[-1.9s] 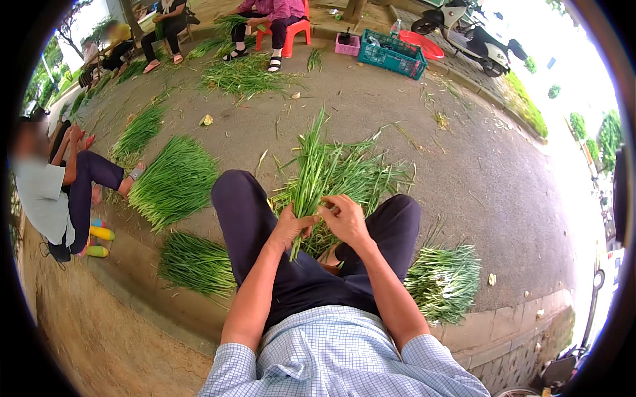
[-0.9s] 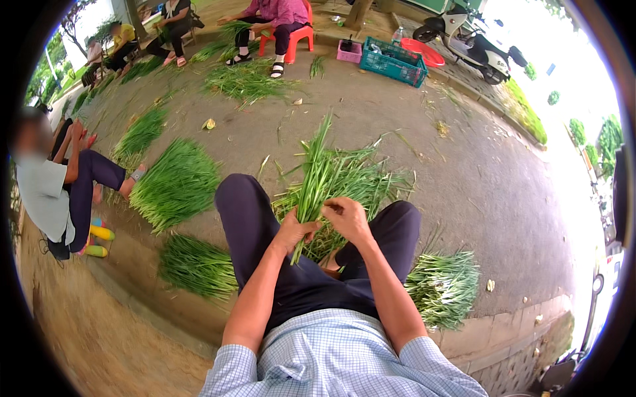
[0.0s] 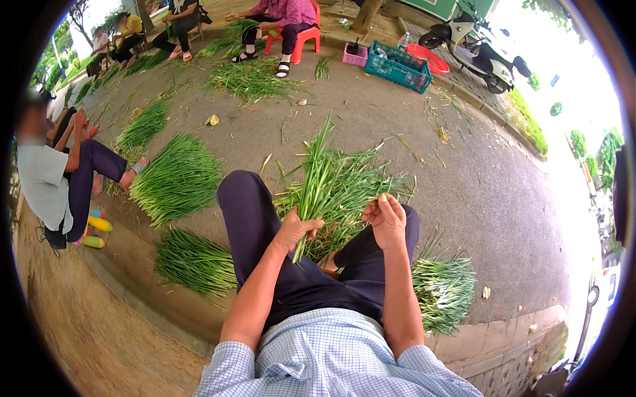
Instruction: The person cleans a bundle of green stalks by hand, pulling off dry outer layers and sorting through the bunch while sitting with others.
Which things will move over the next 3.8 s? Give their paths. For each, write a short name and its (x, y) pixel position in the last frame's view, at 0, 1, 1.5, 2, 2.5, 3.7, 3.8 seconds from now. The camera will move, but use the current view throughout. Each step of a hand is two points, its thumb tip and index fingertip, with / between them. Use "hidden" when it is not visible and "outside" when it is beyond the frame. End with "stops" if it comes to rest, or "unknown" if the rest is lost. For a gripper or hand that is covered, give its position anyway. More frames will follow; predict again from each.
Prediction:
bundle of green stalks: (314, 186) (319, 189) (315, 188) (315, 189) (316, 191) (300, 189) (299, 190)
left hand: (322, 223)/(316, 214) (325, 226)/(323, 217) (323, 223)/(319, 218) (324, 223)/(321, 216) (317, 209)/(323, 210) (307, 206)/(312, 201) (307, 206)/(311, 201)
right hand: (379, 198)/(374, 201) (328, 207)/(326, 212) (342, 231)/(342, 228) (325, 209)/(324, 220) (325, 209)/(322, 218) (311, 235)/(314, 231) (313, 236)/(315, 234)

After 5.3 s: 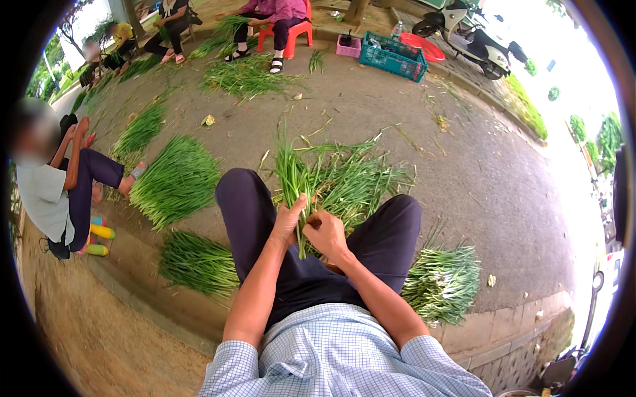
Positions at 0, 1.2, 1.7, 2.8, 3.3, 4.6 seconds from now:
bundle of green stalks: (296, 187) (299, 187) (294, 187) (305, 185) (316, 188) (297, 187)
left hand: (304, 195)/(308, 195) (305, 201)/(311, 198) (305, 200)/(307, 195) (317, 219)/(317, 206) (319, 223)/(321, 209) (302, 197)/(309, 197)
right hand: (308, 225)/(312, 220) (314, 218)/(314, 219) (328, 217)/(323, 222) (315, 209)/(315, 202) (321, 210)/(323, 203) (305, 224)/(305, 214)

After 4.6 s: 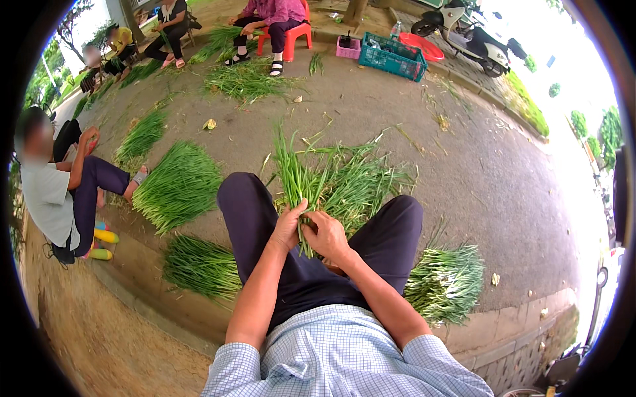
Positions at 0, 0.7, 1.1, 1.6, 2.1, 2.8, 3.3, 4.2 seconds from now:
left hand: (303, 200)/(310, 199) (302, 199)/(312, 200) (304, 198)/(312, 198) (310, 206)/(310, 201) (310, 208)/(310, 192) (317, 220)/(316, 192) (318, 219)/(319, 196) (311, 217)/(313, 203)
right hand: (306, 227)/(307, 216) (317, 226)/(317, 228) (345, 221)/(345, 221) (312, 226)/(319, 225) (318, 225)/(315, 230) (311, 208)/(316, 205) (334, 205)/(331, 209) (416, 195)/(411, 196)

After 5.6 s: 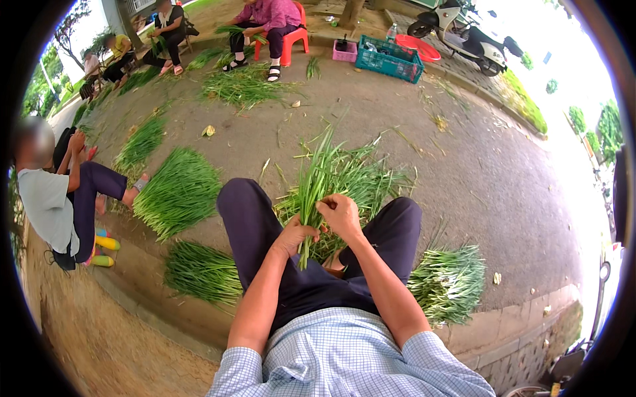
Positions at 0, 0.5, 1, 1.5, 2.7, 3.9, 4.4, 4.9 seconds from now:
bundle of green stalks: (311, 197) (309, 197) (298, 197) (304, 197) (304, 198) (303, 198) (300, 200) (298, 200)
left hand: (319, 232)/(320, 219) (318, 233)/(322, 205) (310, 223)/(309, 194) (316, 229)/(317, 199) (312, 229)/(316, 199) (311, 230)/(317, 200) (309, 228)/(313, 199) (307, 226)/(310, 197)
right hand: (318, 203)/(324, 205) (353, 195)/(349, 197) (407, 202)/(404, 201) (321, 217)/(324, 211) (371, 201)/(368, 202) (348, 193)/(350, 190) (367, 182)/(368, 179) (418, 169)/(416, 167)

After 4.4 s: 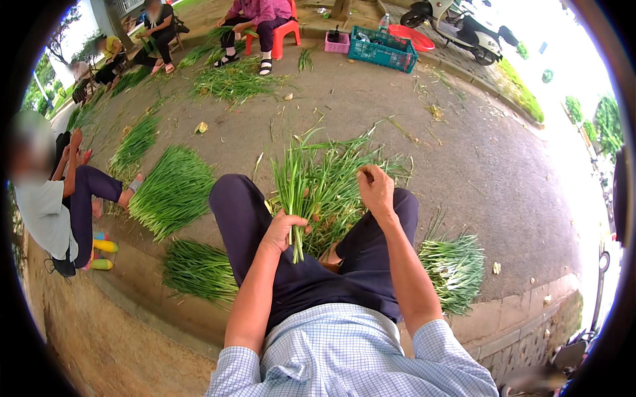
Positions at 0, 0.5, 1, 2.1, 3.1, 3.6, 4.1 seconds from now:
left hand: (304, 222)/(307, 193) (301, 220)/(304, 190) (299, 218)/(299, 188) (308, 226)/(311, 198) (310, 225)/(313, 208) stops
right hand: (361, 174)/(362, 170) (413, 160)/(411, 157) (318, 217)/(318, 213) (316, 208)/(320, 202) (318, 205)/(321, 204) (325, 200)/(324, 202) (387, 169)/(385, 171)

